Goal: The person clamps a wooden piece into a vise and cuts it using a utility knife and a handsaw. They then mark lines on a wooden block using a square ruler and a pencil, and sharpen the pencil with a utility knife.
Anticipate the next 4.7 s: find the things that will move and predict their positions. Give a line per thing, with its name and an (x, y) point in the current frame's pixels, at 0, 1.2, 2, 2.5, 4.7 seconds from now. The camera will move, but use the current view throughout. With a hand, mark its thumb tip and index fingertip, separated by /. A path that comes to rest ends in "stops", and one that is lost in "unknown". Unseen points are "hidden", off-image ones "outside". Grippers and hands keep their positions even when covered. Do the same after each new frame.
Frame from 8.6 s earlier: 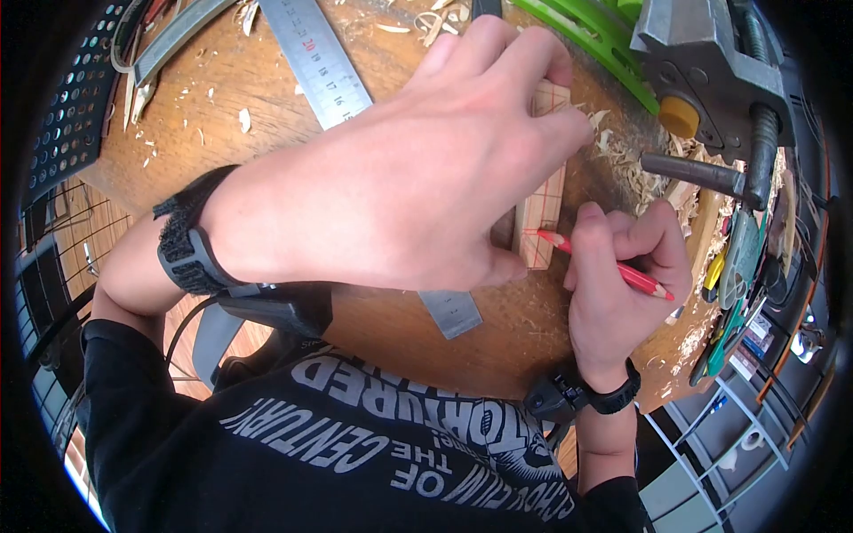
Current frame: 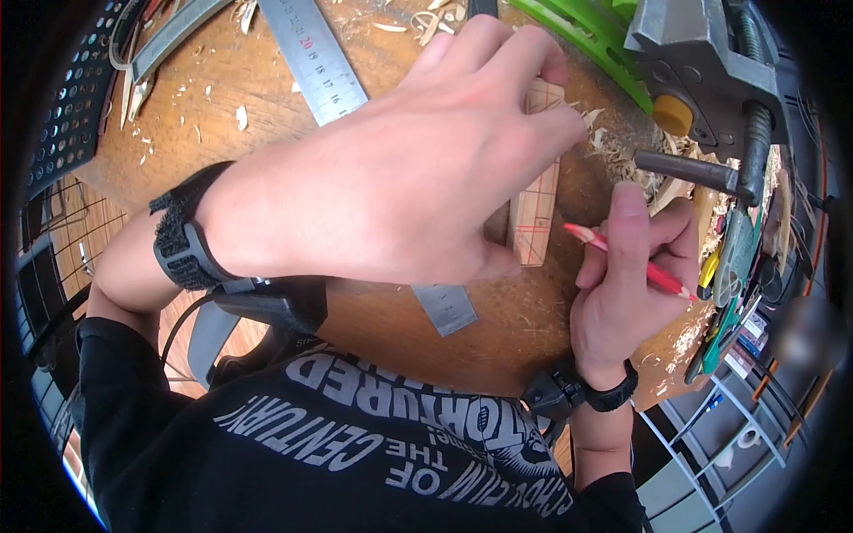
right hand: (599, 191)/(635, 243) (587, 209)/(622, 258) (589, 199)/(624, 246) stops

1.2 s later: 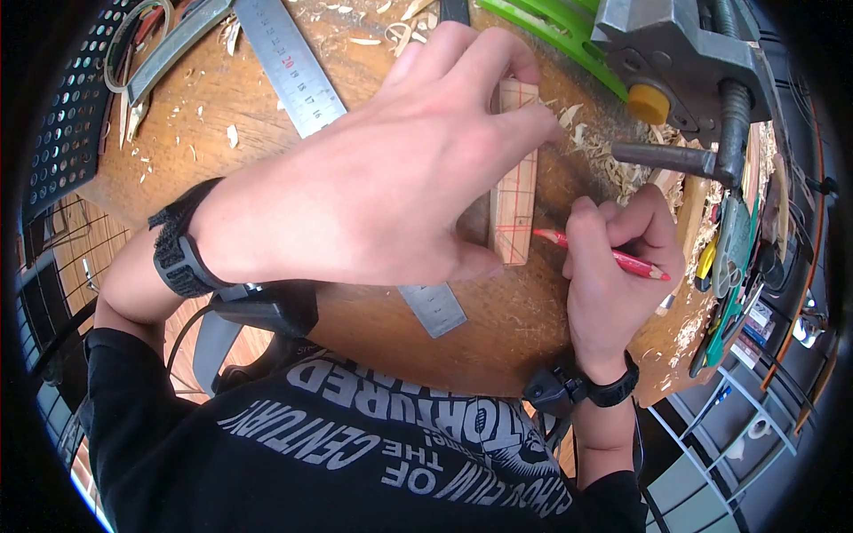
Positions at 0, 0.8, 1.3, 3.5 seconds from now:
left hand: (456, 228)/(553, 134) (462, 221)/(576, 156) unknown

